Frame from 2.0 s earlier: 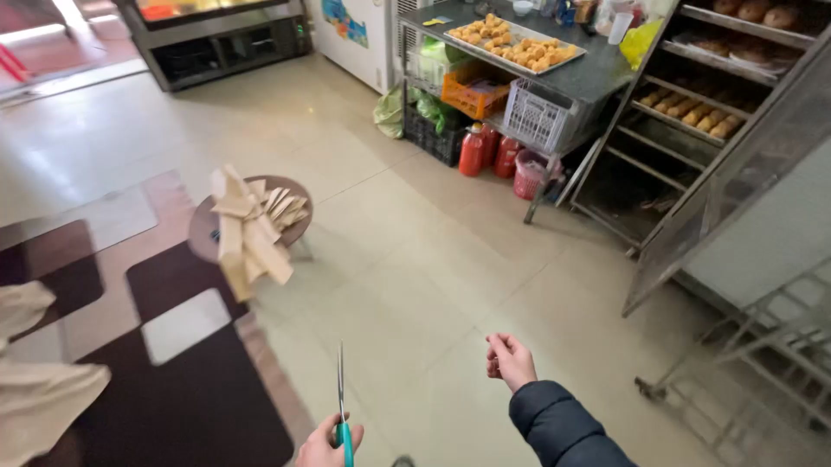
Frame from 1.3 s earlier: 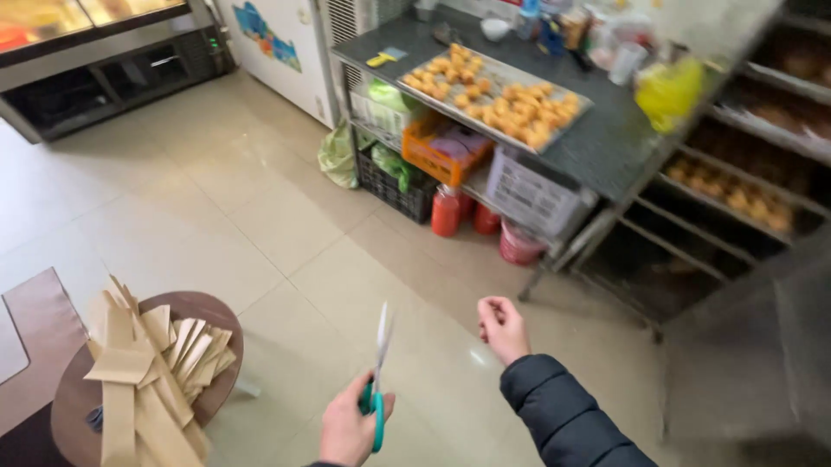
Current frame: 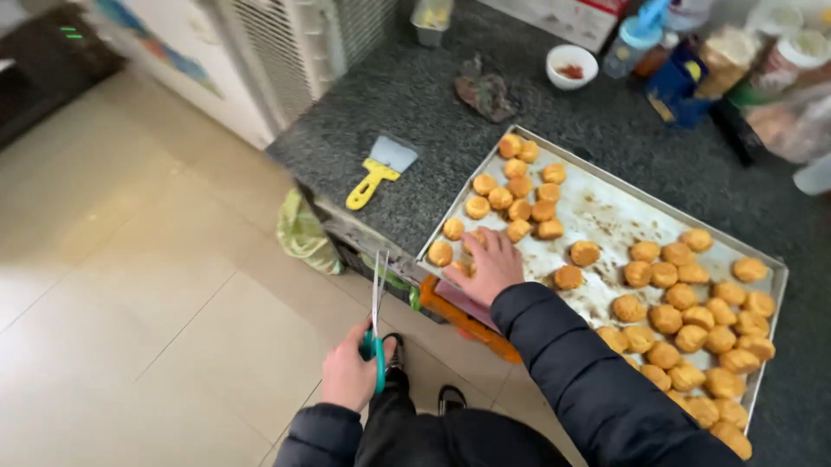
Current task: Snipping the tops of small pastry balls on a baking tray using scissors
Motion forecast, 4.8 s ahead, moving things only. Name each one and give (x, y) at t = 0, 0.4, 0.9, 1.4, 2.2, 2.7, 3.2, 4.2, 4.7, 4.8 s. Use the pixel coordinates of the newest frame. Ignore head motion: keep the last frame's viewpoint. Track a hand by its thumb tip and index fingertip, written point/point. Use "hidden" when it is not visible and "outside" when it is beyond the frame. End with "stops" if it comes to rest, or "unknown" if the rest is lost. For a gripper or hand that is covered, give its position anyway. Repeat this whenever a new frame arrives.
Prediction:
teal-handled scissors: (375, 331) (379, 241) (386, 229) (391, 238) (417, 240) (417, 240) (416, 247) (416, 256) stops
golden pastry ball: (440, 253) (440, 253) (439, 251) (444, 251) (498, 201) (495, 197) (497, 196) (494, 192) stops
left hand: (393, 340)/(372, 319) (390, 252)/(380, 235) (399, 235)/(387, 222) (405, 246)/(393, 233) (419, 254)/(431, 237) (420, 254)/(430, 237) (421, 260)/(435, 249) (414, 271)/(427, 259) stops
right hand: (448, 269)/(463, 235) (498, 274)/(510, 256) (427, 264)/(448, 245) (436, 264)/(446, 242) (524, 194)/(494, 190) (518, 196)/(500, 190) (524, 197)/(501, 189) stops

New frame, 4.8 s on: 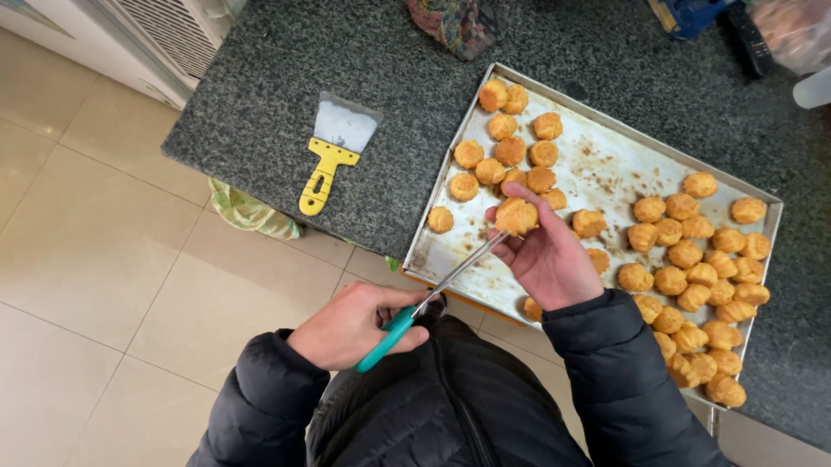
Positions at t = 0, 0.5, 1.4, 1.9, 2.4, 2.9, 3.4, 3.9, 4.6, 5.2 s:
teal-handled scissors: (421, 306) (430, 300) (429, 302) (431, 301) (426, 303) (387, 282) (371, 279) (357, 285) (454, 329) (431, 316)
golden pastry ball: (517, 215) (500, 230) (497, 233) (500, 232) (507, 226) (462, 252) (427, 261) stops
golden pastry ball: (440, 219) (440, 219) (440, 219) (440, 219) (440, 219) (440, 219) (440, 219) (448, 214) (546, 235) (528, 223)
left hand: (424, 337)/(432, 302) (435, 326)/(441, 294) (428, 325)/(434, 298) (437, 331)/(438, 298) (439, 338)/(448, 299) (412, 308)/(411, 274) (394, 303)/(393, 272) (375, 307)/(374, 277) (472, 359)/(476, 322) (443, 344)/(451, 311)
right hand: (544, 203)/(508, 186) (523, 217)/(489, 205) (520, 218)/(480, 209) (524, 214)/(482, 208) (524, 213)/(493, 203) (452, 261)/(465, 234) (438, 248)/(455, 228) (437, 224)/(458, 200) (564, 227)/(527, 213) (549, 213)/(507, 202)

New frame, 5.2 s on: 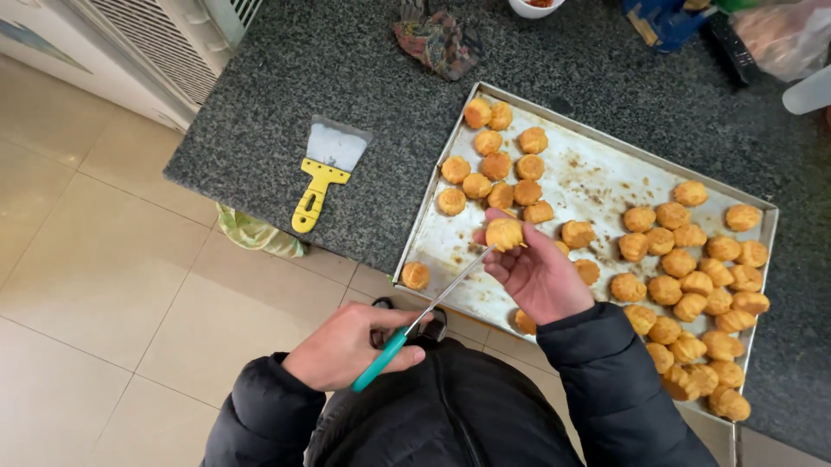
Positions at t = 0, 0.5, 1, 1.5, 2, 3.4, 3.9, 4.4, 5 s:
teal-handled scissors: (412, 327) (415, 312) (414, 311) (407, 320) (389, 311) (363, 297) (390, 309) (394, 321) (393, 320)
golden pastry ball: (504, 233) (477, 243) (481, 239) (477, 241) (465, 248) (420, 248) stops
golden pastry ball: (451, 201) (451, 201) (451, 201) (451, 201) (451, 201) (453, 197) (475, 216) (475, 221) (473, 226)
left hand: (423, 355)/(432, 322) (421, 339)/(417, 327) (419, 340)/(415, 327) (420, 353)/(424, 323) (408, 342)/(416, 307) (385, 327)/(385, 296) (406, 337)/(417, 312) (409, 349)/(422, 315) (403, 348)/(408, 322)
right hand: (527, 224)/(488, 214) (496, 233)/(464, 228) (499, 223)/(463, 225) (493, 228)/(464, 223) (474, 241)/(464, 228) (441, 210)/(461, 185) (496, 213)/(473, 201) stops

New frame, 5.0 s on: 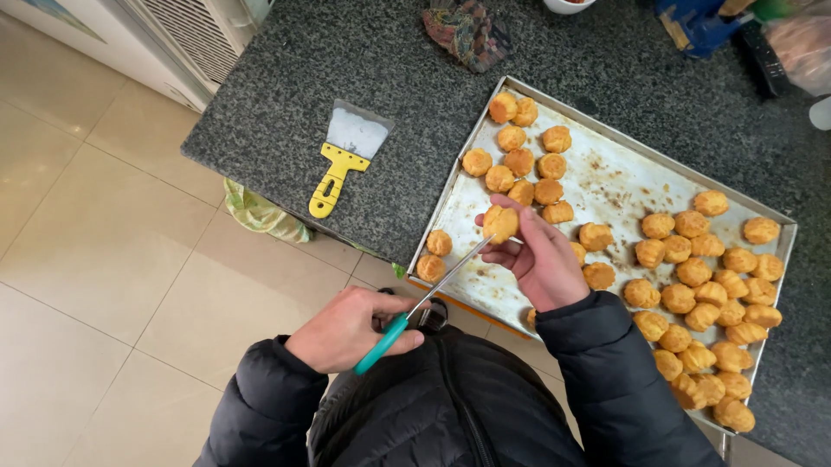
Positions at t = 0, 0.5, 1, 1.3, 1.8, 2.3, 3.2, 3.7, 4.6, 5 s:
teal-handled scissors: (412, 313) (420, 306) (407, 310) (392, 294) (387, 293) (384, 291) (383, 277) (409, 291) (415, 296) (417, 297)
golden pastry ball: (500, 223) (484, 236) (483, 235) (476, 219) (451, 219) stops
golden pastry ball: (476, 162) (476, 162) (476, 162) (476, 162) (476, 162) (476, 162) (488, 162) (493, 204) (481, 229) (481, 229)
golden pastry ball: (500, 179) (500, 179) (500, 179) (500, 179) (500, 179) (495, 176) (518, 183) (532, 187) stops
left hand: (422, 341)/(426, 315) (428, 333)/(427, 314) (422, 341)/(430, 306) (412, 328)/(416, 290) (407, 324)/(408, 290) (405, 317)/(413, 291) (403, 300)/(407, 276) (420, 321)/(433, 289) (427, 321)/(423, 309) (429, 323)/(421, 312)
right hand: (524, 211)/(496, 197) (503, 224)/(470, 217) (498, 224)/(478, 210) (481, 232)/(474, 205) (451, 233)/(469, 210) (492, 188)/(502, 168) (478, 172)/(486, 151) (521, 195)/(486, 186) (501, 215)/(471, 207) (500, 213)/(466, 210)

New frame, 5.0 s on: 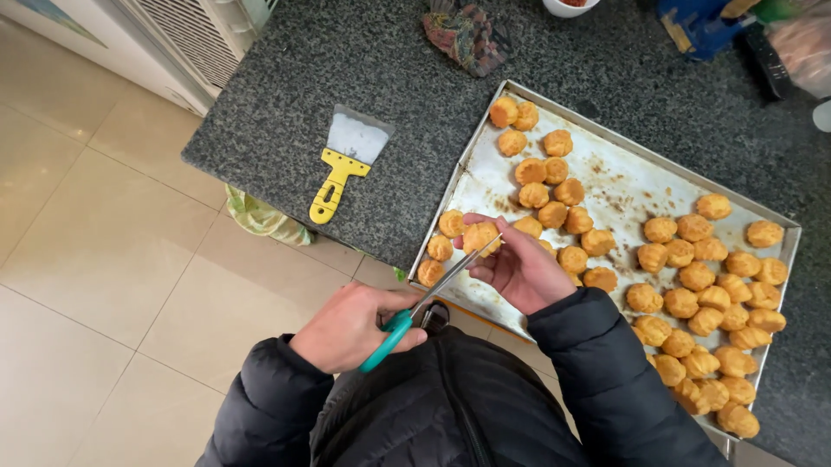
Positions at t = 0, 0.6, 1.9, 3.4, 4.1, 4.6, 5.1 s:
teal-handled scissors: (417, 307) (404, 307) (365, 278) (412, 316) (425, 312) (410, 318) (397, 300)
golden pastry ball: (482, 237) (483, 235) (460, 198) stops
golden pastry ball: (504, 112) (504, 112) (501, 109) (502, 227) (489, 245) (489, 239) (497, 198)
left hand: (429, 334)/(421, 321) (424, 342)/(433, 302) (388, 298)/(391, 276) (425, 343)/(436, 310) (431, 343)/(433, 314) (431, 348)/(441, 318) (416, 327)/(425, 301)
right hand: (500, 221)/(466, 217) (498, 223)/(474, 212) (495, 125)/(514, 96) (526, 213)/(491, 208) (506, 229)/(474, 231) (505, 225)/(479, 220) (495, 204)/(495, 182)

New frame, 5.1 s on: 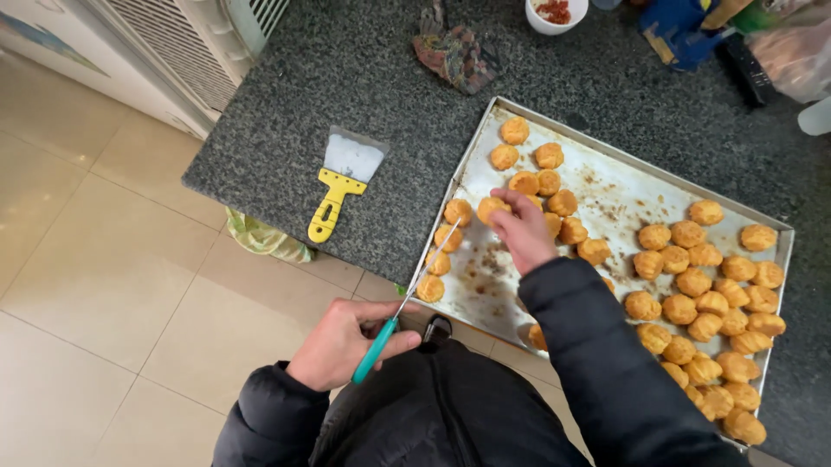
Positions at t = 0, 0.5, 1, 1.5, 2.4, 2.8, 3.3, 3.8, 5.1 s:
teal-handled scissors: (397, 314) (392, 311) (390, 299) (398, 299) (415, 320) (415, 325) (411, 330) (413, 324) (404, 322)
golden pastry ball: (493, 210) (467, 185) stops
golden pastry ball: (504, 156) (504, 156) (502, 154) (517, 144) (489, 233) (488, 234) (488, 239) (468, 255) (476, 251)
left hand: (418, 340)/(426, 314) (412, 336)/(419, 310) (409, 324)/(414, 299) (418, 321)/(423, 301) (431, 352)/(436, 329) (430, 356)/(441, 323) (426, 358)/(435, 327) (425, 352)/(416, 338) (423, 353)/(431, 317)
right hand: (492, 216)/(490, 194) (482, 179)/(486, 174) (494, 167)/(517, 150) (507, 147)/(522, 134) (510, 226)/(481, 213) (512, 224)/(482, 214) (515, 227)/(482, 216) (488, 247)/(463, 233) (488, 240)/(461, 237)

